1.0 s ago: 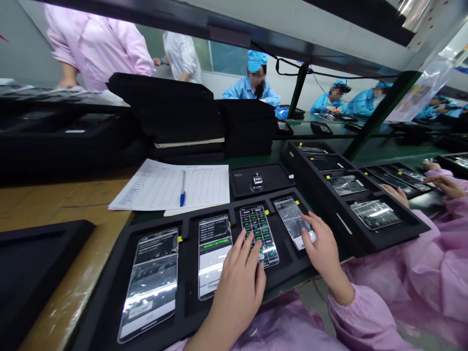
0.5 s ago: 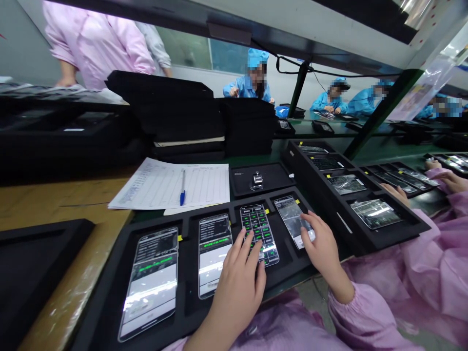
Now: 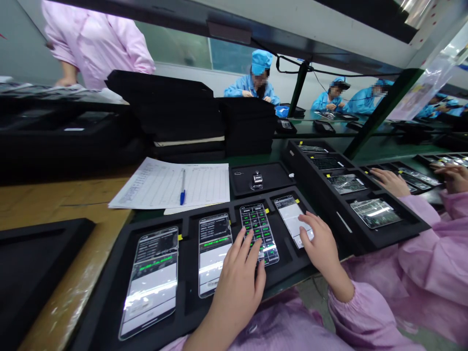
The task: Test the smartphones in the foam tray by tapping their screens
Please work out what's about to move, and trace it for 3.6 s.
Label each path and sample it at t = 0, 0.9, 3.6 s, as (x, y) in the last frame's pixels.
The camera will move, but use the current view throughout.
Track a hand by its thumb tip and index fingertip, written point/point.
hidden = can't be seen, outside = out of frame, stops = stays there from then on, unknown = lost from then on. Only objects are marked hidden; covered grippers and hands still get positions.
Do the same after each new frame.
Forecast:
left hand: (260, 261)/(263, 242) (248, 255)/(247, 231) unknown
right hand: (303, 229)/(299, 220) (331, 239)/(319, 232) (327, 247)/(320, 242)

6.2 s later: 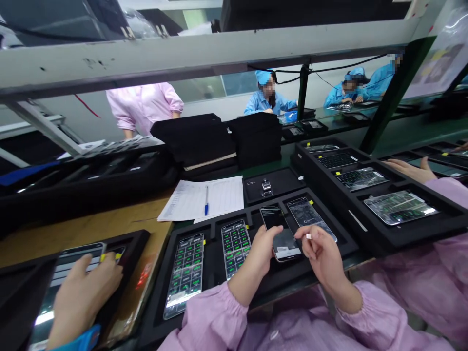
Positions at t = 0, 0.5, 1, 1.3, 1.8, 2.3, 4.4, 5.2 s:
smartphone with yellow sticker: (279, 232) (266, 224) (258, 219) (260, 221) (278, 235) (274, 240) stops
bunch of small metal plug adapters: (309, 237) hidden hidden hidden (335, 224) (343, 229) (285, 186) (285, 186)
left hand: (279, 225)/(277, 228) (272, 228)/(259, 213) (266, 221)/(251, 213) (272, 222)/(253, 213) (283, 232)/(267, 212) (317, 221)/(298, 203) (157, 281)/(131, 260) (167, 243)/(168, 247)
right hand: (311, 235)/(317, 250) (273, 267)/(270, 266) (279, 256)/(277, 261) (280, 254)/(281, 270) (333, 215)/(333, 227) (345, 221)/(347, 235) (274, 168)/(276, 171) (331, 220)/(325, 222)

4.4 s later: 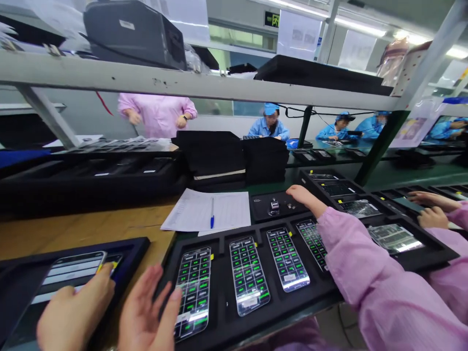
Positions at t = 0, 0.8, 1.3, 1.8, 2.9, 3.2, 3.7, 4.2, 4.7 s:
left hand: (183, 288)/(158, 263) (181, 252)/(175, 257) (86, 265)/(115, 274) (206, 270)/(176, 249) (221, 257)/(193, 237) (259, 256)/(252, 227) (252, 258)/(254, 232) (252, 257)/(255, 232) (189, 294)/(194, 272)
right hand: (285, 189)/(286, 191) (336, 243)/(329, 246) (327, 236)/(320, 240) (327, 237)/(319, 240) (290, 266)/(286, 244) (290, 266)/(285, 245) (304, 256)/(300, 236) (295, 261)/(283, 250) (251, 284)/(238, 269)

